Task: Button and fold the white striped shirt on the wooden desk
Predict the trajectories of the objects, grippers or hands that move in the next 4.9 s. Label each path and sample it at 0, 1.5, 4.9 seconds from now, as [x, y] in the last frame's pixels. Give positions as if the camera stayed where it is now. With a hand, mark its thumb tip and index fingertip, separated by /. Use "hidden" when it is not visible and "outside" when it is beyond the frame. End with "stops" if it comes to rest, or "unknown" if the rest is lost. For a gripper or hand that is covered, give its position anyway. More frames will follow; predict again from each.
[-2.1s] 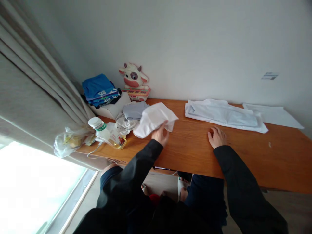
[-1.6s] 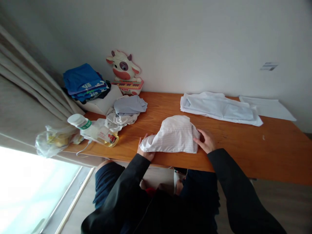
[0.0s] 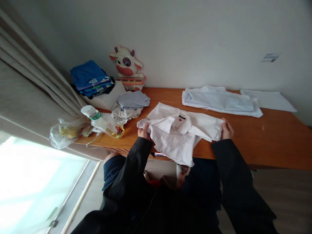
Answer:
left hand: [150, 123]/[148, 123] [164, 137]/[160, 141] unknown
right hand: [223, 122]/[224, 119] [197, 132]/[198, 125] [197, 131]/[198, 125]

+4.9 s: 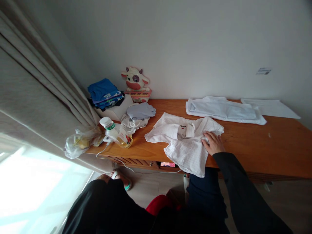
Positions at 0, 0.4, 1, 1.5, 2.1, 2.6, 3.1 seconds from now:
white striped shirt: [185, 140] [185, 140] [185, 142] [182, 148] [183, 156] [191, 157] hidden
right hand: [203, 140]/[203, 133] [204, 140]/[204, 131] [204, 140]/[203, 135] [206, 140]/[205, 135] [198, 136]/[189, 128] [208, 153]/[210, 154] unknown

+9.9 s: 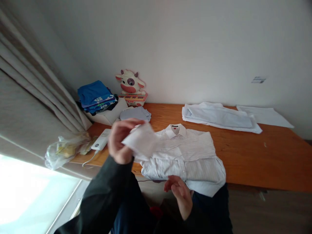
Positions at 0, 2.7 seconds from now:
left hand: [134, 149]/[131, 131] [139, 160]/[138, 150]
right hand: [173, 185]/[168, 178] [238, 161]/[235, 150]

